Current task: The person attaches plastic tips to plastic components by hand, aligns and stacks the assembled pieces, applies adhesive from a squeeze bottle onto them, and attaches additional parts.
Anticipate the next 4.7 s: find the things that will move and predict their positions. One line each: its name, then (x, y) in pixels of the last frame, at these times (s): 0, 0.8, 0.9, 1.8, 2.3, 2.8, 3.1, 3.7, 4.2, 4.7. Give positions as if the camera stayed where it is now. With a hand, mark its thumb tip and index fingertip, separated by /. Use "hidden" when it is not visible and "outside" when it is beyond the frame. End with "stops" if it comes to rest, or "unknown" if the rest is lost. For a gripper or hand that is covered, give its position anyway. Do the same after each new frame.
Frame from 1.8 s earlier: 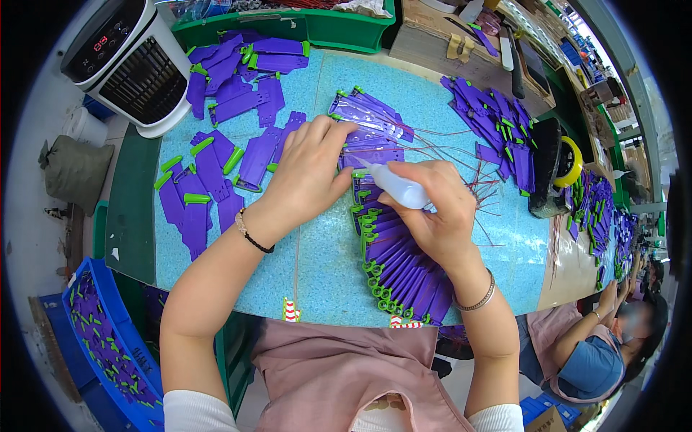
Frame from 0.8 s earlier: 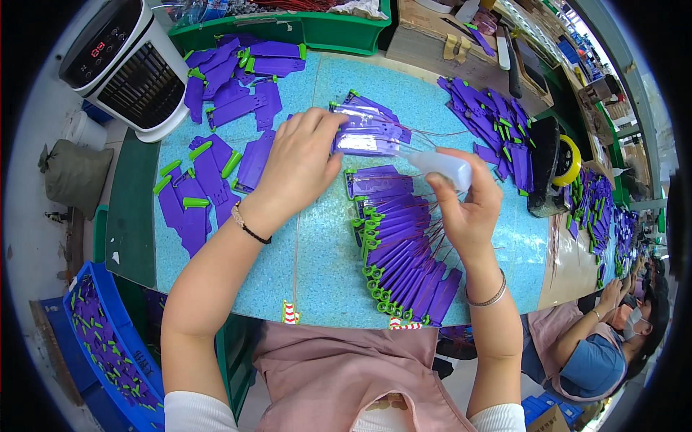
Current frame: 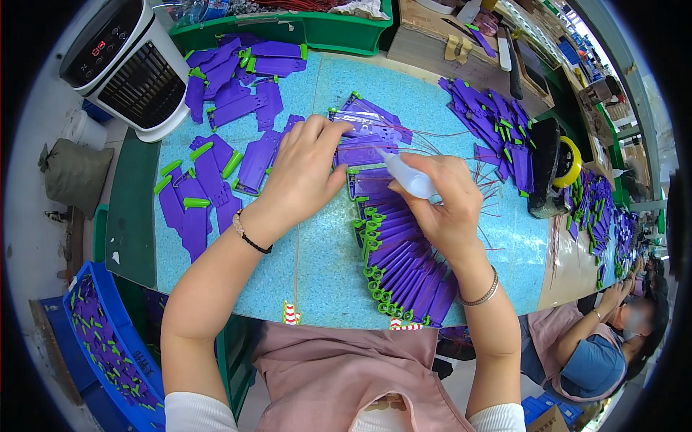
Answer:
translucent glue squeeze bottle: (409, 176) (447, 158) (443, 159) (407, 164) (394, 164) (466, 146) (442, 158) (431, 171) (426, 162) (394, 158)
right hand: (395, 186)/(410, 159) (425, 167)/(445, 144) (422, 169)/(441, 146) (395, 175)/(407, 147) (375, 178)/(390, 148) (449, 151)/(465, 134) (425, 167)/(442, 144) (404, 181)/(421, 156) (407, 170)/(420, 144) (378, 172)/(391, 143)

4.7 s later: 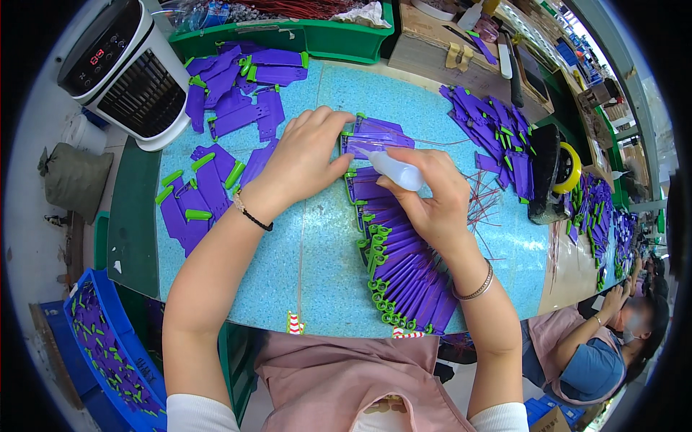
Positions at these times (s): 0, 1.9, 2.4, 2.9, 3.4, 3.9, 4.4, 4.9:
translucent glue squeeze bottle: (397, 171) (406, 153) (456, 139) (463, 30) (450, 22) stops
stack of wired purple parts: (399, 246) (399, 246) (399, 246) (399, 246) (399, 246) (400, 229) (397, 179) (397, 179)
left hand: (344, 154)/(351, 118) (352, 148)/(364, 112) (356, 147)/(368, 113) (359, 139)/(361, 102) (349, 218)/(329, 162) (426, 287)/(419, 242) (358, 228)/(345, 184) (360, 285)/(354, 267)
right hand: (381, 183)/(394, 155) (386, 166)/(399, 138) (444, 146)/(456, 131) (449, 33)/(464, 28) (466, 163)/(468, 140) (435, 287)/(443, 263) (476, 186)/(493, 175) (493, 233)/(496, 216)

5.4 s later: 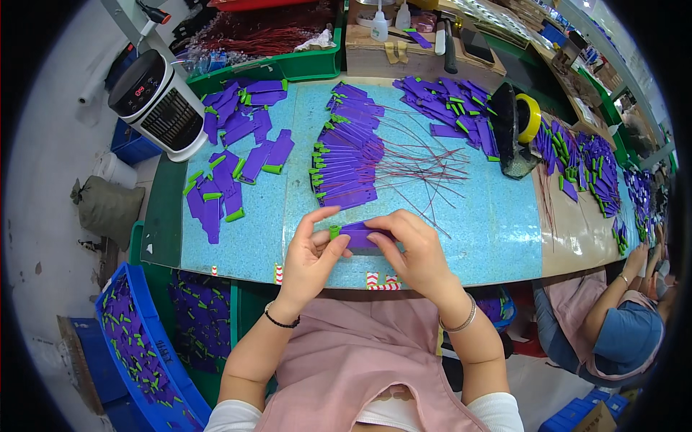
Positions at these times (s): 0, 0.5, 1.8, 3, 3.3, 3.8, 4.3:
purple part with red wire: (357, 228) (363, 219) (394, 256) (474, 232) stops
purple cover with green tip: (357, 238) (363, 229) (394, 254) (474, 232) stops
purple part with red wire: hidden hidden hidden (350, 223) (356, 223) (360, 224) (361, 252)
purple cover with green tip: hidden hidden hidden (473, 135) (447, 151) (364, 236) (361, 254)
left hand: (345, 236)/(344, 215) (344, 231)/(342, 214) (389, 269)/(388, 268) (333, 243)/(323, 222) (336, 229)/(336, 212) (345, 232)/(342, 212) (372, 258)/(368, 248)
right hand: (371, 239)/(371, 227) (383, 229)/(394, 223) (386, 255)/(394, 242) (476, 147)/(474, 134) (455, 169)/(454, 155) (380, 235)/(389, 224) (382, 249)/(384, 246)

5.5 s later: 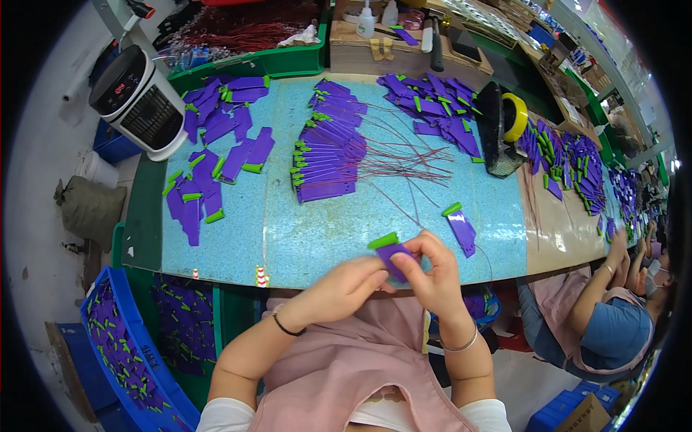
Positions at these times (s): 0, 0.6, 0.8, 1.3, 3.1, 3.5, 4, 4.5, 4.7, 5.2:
purple part with red wire: (394, 258) (474, 226) stops
purple cover with green tip: (394, 258) (474, 226) stops
purple part with red wire: hidden (338, 220) (333, 224) (329, 229) (344, 253) (372, 285) (477, 220) (484, 223) stops
purple cover with green tip: hidden (453, 131) (442, 137) (364, 267) (344, 259) (372, 285) (477, 220) (484, 223) stops
purple part with red wire: hidden (333, 206) (325, 210) (338, 222) (338, 222) (338, 222) (338, 221) (342, 233) (347, 223) (348, 229)
purple cover with green tip: hidden hidden hidden hidden hidden hidden hidden (458, 141) (379, 232) (356, 236)
left hand: (381, 274)/(388, 266) (311, 239)/(301, 213) (309, 240)/(299, 214) (308, 243)/(301, 218) (355, 256)/(360, 246) (370, 304)/(371, 298) (314, 237)/(311, 204) (319, 248)/(314, 226) (324, 228)/(338, 217) (331, 240)/(331, 226)
right hand: (396, 256)/(400, 252) (457, 144)/(465, 139) (449, 154)/(453, 146) (384, 260)/(374, 252) (367, 264)/(369, 265) (360, 286)/(358, 275) (445, 227)/(458, 214) (461, 149)/(462, 139) (401, 229)/(397, 211) (374, 244)/(393, 229)

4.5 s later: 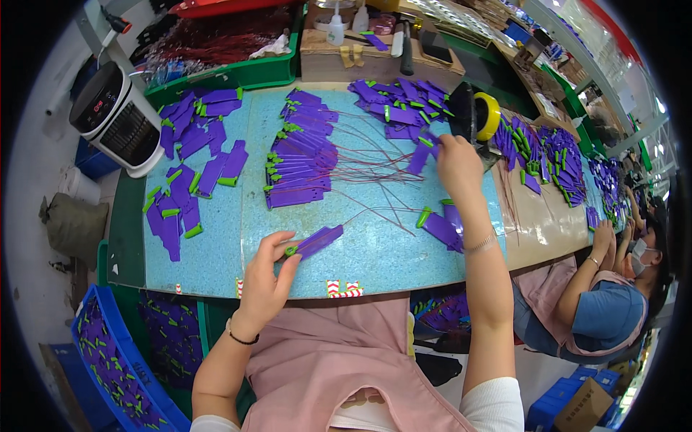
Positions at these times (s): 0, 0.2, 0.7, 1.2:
purple part with red wire: (316, 242) (318, 232) (321, 238) (325, 265)
purple cover with green tip: (432, 144) (355, 238) (333, 243) (331, 265)
left hand: (298, 257)/(292, 236) (301, 237)/(314, 226) (309, 249)/(308, 235) (336, 267)/(332, 259)
right hand: (436, 151)/(437, 141) (377, 234)/(371, 217) (351, 250)/(370, 235) (351, 256)/(351, 253)

